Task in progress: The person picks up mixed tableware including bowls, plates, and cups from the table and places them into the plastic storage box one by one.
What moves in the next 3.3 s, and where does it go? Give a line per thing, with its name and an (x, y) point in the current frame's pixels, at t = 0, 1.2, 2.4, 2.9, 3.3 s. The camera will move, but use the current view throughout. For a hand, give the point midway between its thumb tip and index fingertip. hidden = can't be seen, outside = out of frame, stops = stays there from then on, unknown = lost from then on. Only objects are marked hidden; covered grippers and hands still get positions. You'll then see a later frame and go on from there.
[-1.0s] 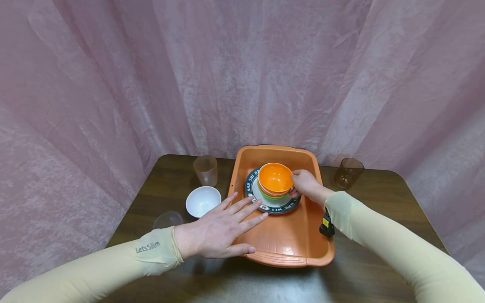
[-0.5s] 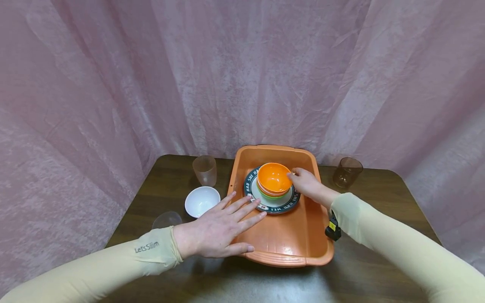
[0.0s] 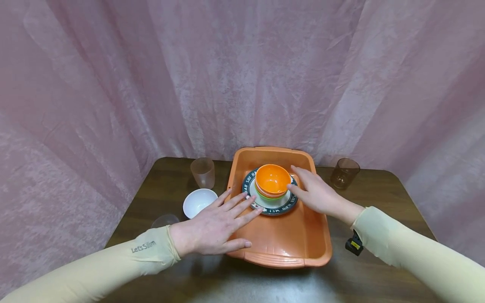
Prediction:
right hand: (286, 175) (289, 221) (254, 219) (232, 222) unknown

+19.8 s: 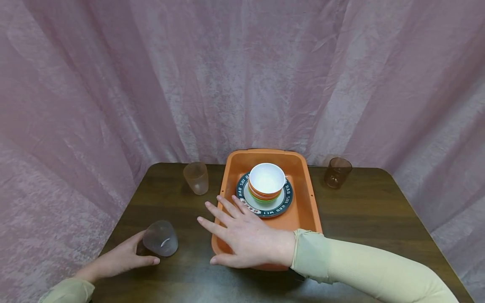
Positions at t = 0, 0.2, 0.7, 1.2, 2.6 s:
left hand: (156, 241) (162, 245) (165, 248) (166, 245) unknown

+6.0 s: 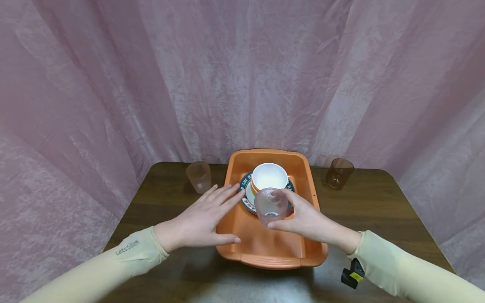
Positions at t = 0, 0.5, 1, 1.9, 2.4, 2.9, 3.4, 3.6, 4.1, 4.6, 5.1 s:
clear frosted plastic cup: (271, 207) (253, 218) (244, 228) (241, 234) (240, 234) (240, 234) (240, 234) (240, 234) (240, 234) (240, 234) hidden
left hand: (240, 213) (224, 223) unknown
right hand: (267, 207) (249, 220) (243, 229) (241, 236) (248, 230) (261, 219) (285, 221) (289, 224) unknown

